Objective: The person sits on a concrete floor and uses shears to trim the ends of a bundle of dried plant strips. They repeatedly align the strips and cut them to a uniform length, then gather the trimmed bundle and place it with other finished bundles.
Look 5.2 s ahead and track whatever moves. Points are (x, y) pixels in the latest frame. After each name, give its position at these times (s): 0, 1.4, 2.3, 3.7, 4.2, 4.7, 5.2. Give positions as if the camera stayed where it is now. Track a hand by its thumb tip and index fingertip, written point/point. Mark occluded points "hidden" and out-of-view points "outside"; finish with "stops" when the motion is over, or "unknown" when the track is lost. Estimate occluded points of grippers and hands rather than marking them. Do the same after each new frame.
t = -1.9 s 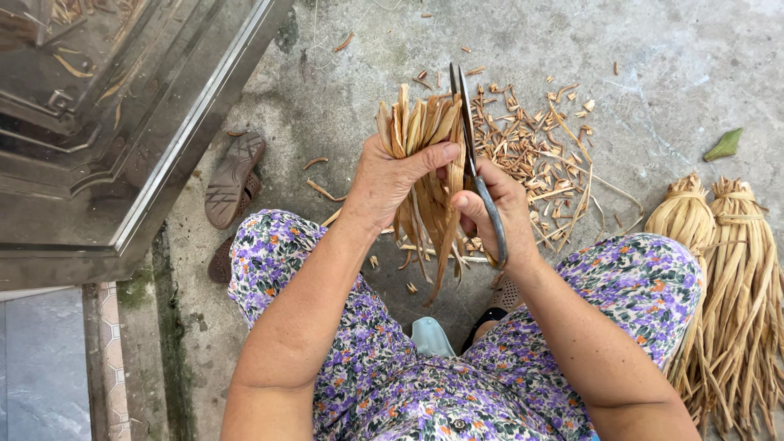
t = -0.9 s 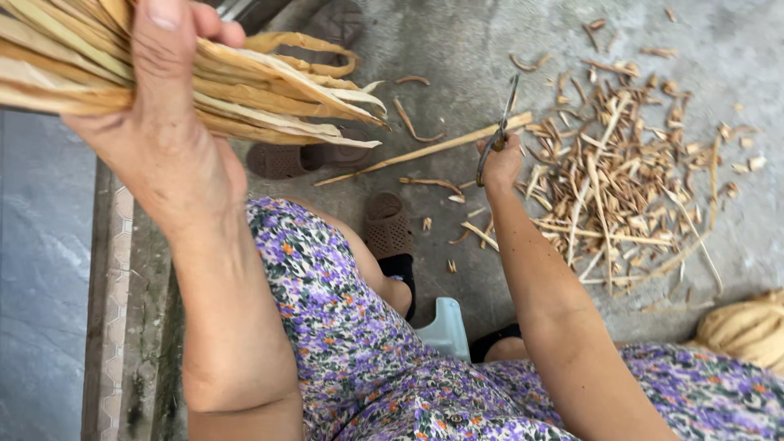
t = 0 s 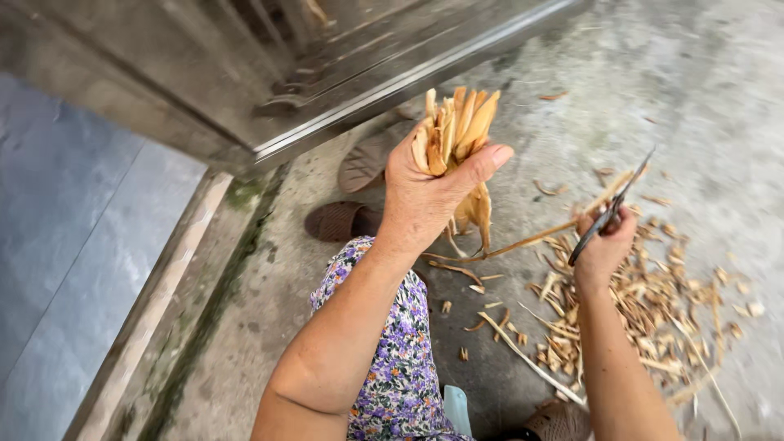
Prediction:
metal shears: (611, 211) (741, 392) (709, 366) outside (703, 368) (705, 366) (711, 369)
small bundle of dried plant strips: (456, 153) (655, 313) (649, 314) (639, 309) (644, 309) (651, 317) (656, 328)
long tan dried plant strip: (549, 232) (705, 377) (698, 371) (703, 377) (690, 370) (692, 378) (693, 382)
left hand: (500, 161)/(484, 134) (714, 321)/(714, 296) (712, 322)/(710, 301) (695, 312)/(699, 293) (699, 314)/(706, 289) (705, 321)/(709, 299) (709, 332)/(709, 313)
right hand: (581, 212)/(610, 201) (676, 371)/(720, 339) (650, 358)/(678, 331) (701, 373)/(705, 336) (653, 363)/(669, 331) (660, 371)/(653, 338) (666, 371)/(657, 340)

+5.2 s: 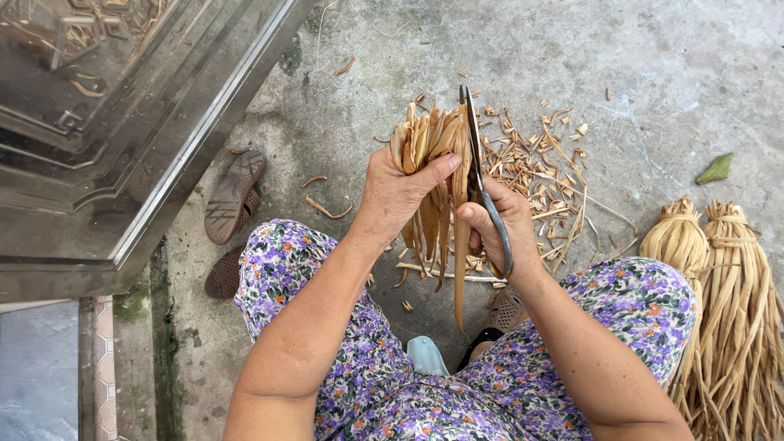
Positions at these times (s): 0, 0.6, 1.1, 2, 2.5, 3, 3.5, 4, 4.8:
metal shears: (479, 184) (508, 166) (513, 157) (450, 280) stops
small bundle of dried plant strips: (429, 181) (433, 183) (406, 156) (310, 139) (364, 181) (292, 148) (333, 148) (323, 166) (418, 207)
left hand: (453, 160)/(450, 148) (450, 159)/(450, 145) (418, 122)/(422, 113) (308, 107)/(310, 101) (341, 102)/(349, 107) (225, 83)/(216, 81) (352, 121)/(356, 120) (248, 110)/(195, 90) (429, 250)/(435, 224)
right hand: (459, 205)/(457, 191) (463, 194)/(479, 163) (475, 174)/(491, 152) (446, 204)/(477, 141) (370, 256)/(362, 237) (440, 291)/(445, 265) (365, 269)/(370, 212) (434, 236)/(436, 222) (468, 166)/(462, 155)

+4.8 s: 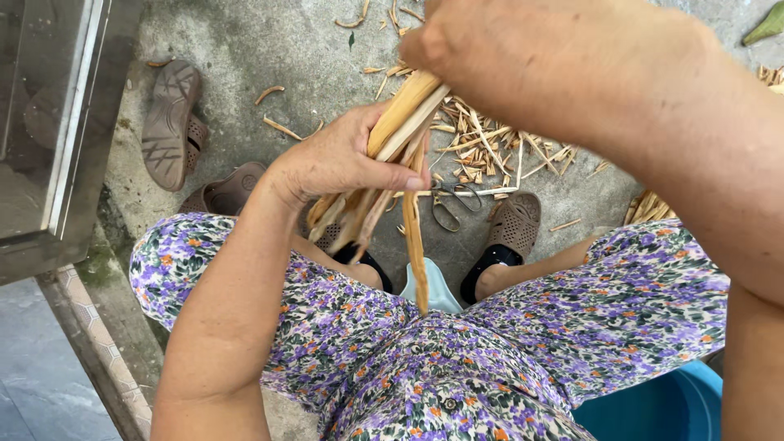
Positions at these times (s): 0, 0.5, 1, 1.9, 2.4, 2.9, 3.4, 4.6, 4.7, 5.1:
small bundle of dried plant strips: (394, 135) (403, 96) (331, 59) (364, 49) (344, 42) (221, 23) (178, 38) (387, 79) (373, 79) (308, 81)
pale flat dried plant strip: hidden hidden hidden (514, 35) (421, 41) (380, 29) (381, 19) (459, 92) (470, 78) (499, 61)
left hand: (415, 189)/(419, 151) (408, 149)/(423, 121) (356, 69)/(356, 62) (396, 48)/(396, 35) (393, 41)/(387, 23) outside outside (417, 132)/(412, 116) (400, 133)/(395, 115) (339, 150)/(329, 129)

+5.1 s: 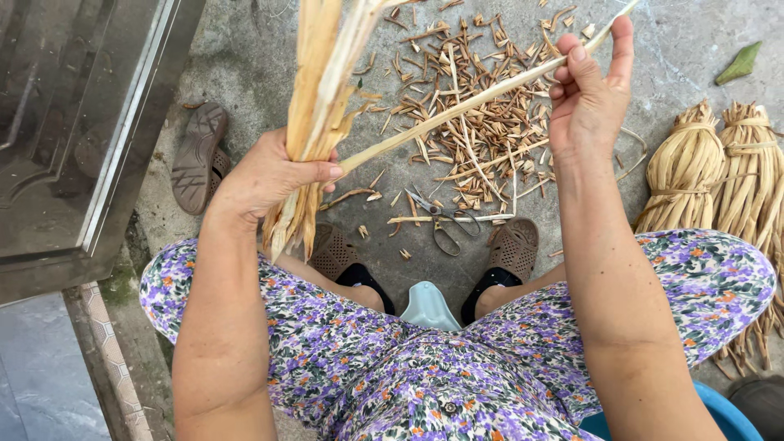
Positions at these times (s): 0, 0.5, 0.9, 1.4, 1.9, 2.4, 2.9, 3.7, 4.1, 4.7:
metal shears: (441, 220) (441, 220) (434, 218) (436, 215) (461, 184) (456, 151) (456, 150) (429, 232) stops
small bundle of dried plant strips: (315, 116) (310, 128) (310, 127) (300, 121) (287, 114) (291, 122) (300, 127) (356, 131) (345, 113) (412, 132)
pale flat dried plant strip: (478, 99) (470, 95) (395, 103) (387, 101) (387, 88) (390, 96) (383, 130) (429, 128) (424, 212) (386, 93)
left hand: (340, 174)/(332, 156) (337, 169)/(333, 155) (340, 151)/(334, 135) (333, 145)/(328, 132) (324, 139)/(318, 125) (326, 148)/(320, 134) (327, 160)/(325, 144) (374, 164)/(373, 150) (369, 146)/(365, 117) (426, 173)/(413, 136)
right hand: (578, 49)/(624, 20) (575, 63)/(605, 36) (434, 222)/(442, 210) (455, 228)/(461, 210) (453, 190)/(449, 164) (469, 155)/(449, 151) (449, 154)/(448, 162) (420, 123)/(403, 125) (448, 217)/(445, 222) (424, 155)/(413, 153)

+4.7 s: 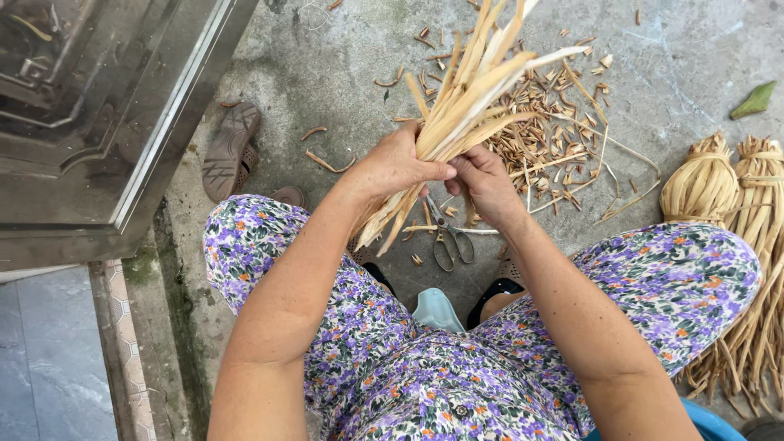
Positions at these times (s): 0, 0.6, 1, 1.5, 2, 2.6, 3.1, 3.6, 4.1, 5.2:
small bundle of dried plant strips: (441, 135) (427, 147) (404, 128) (447, 119) (457, 146) (442, 175) (436, 192) (440, 186) (438, 177) (436, 169)
pale flat dried plant strip: (419, 98) (391, 118) (374, 88) (424, 108) (442, 91) (464, 111) (458, 125) (457, 134) (446, 151) (439, 152)
left hand: (452, 173)/(441, 139) (444, 182)/(445, 146) (423, 166)/(406, 127) (427, 177)/(417, 145) (437, 144)/(441, 131) (443, 116)/(453, 114) (450, 142)/(453, 151) (451, 133)/(459, 135) (443, 147)/(442, 139) (447, 150)/(438, 140)
right hand: (449, 159)/(439, 156) (442, 163)/(430, 161) (436, 166)/(438, 157) (426, 171)/(426, 152) (448, 124)/(459, 110) (468, 111)/(460, 93) (453, 139)/(463, 78) (466, 140)/(463, 127) (458, 163)/(450, 146) (456, 149)/(452, 140)

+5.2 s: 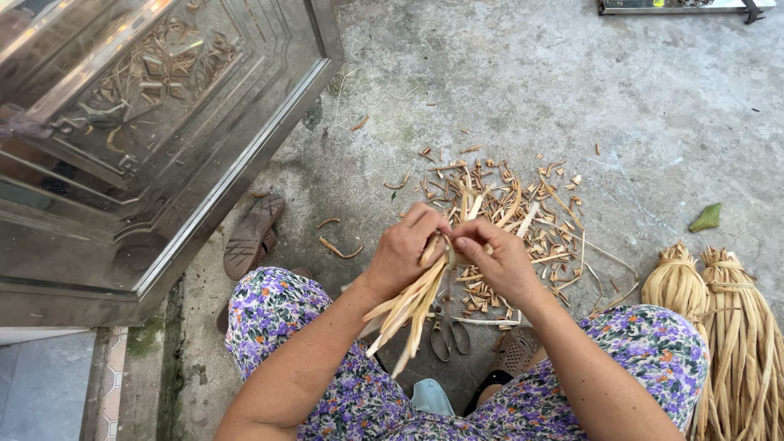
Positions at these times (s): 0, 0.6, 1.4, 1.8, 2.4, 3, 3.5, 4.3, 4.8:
small bundle of dried plant strips: (441, 257) (451, 260) (480, 238) (473, 244) (488, 223) (468, 227) (386, 211) (380, 179) (324, 179)
pale flat dried plant strip: (443, 244) (460, 248) (480, 236) (475, 237) (475, 227) (434, 225) (400, 223) (380, 179) (296, 195)
left hand: (450, 242)/(443, 234) (458, 248)/(454, 239) (467, 261)/(459, 251) (460, 262)/(451, 254) (417, 203)/(421, 182) (498, 259)/(458, 167) (344, 158)/(347, 177) (350, 135)/(347, 145) unknown
right hand: (457, 242)/(454, 235) (472, 239)/(467, 228) (502, 216)/(505, 212) (493, 217)/(495, 215) (478, 226)/(480, 206) (448, 257)/(446, 223) (393, 266)/(399, 237) (402, 250)/(418, 227) (456, 261)/(450, 244)

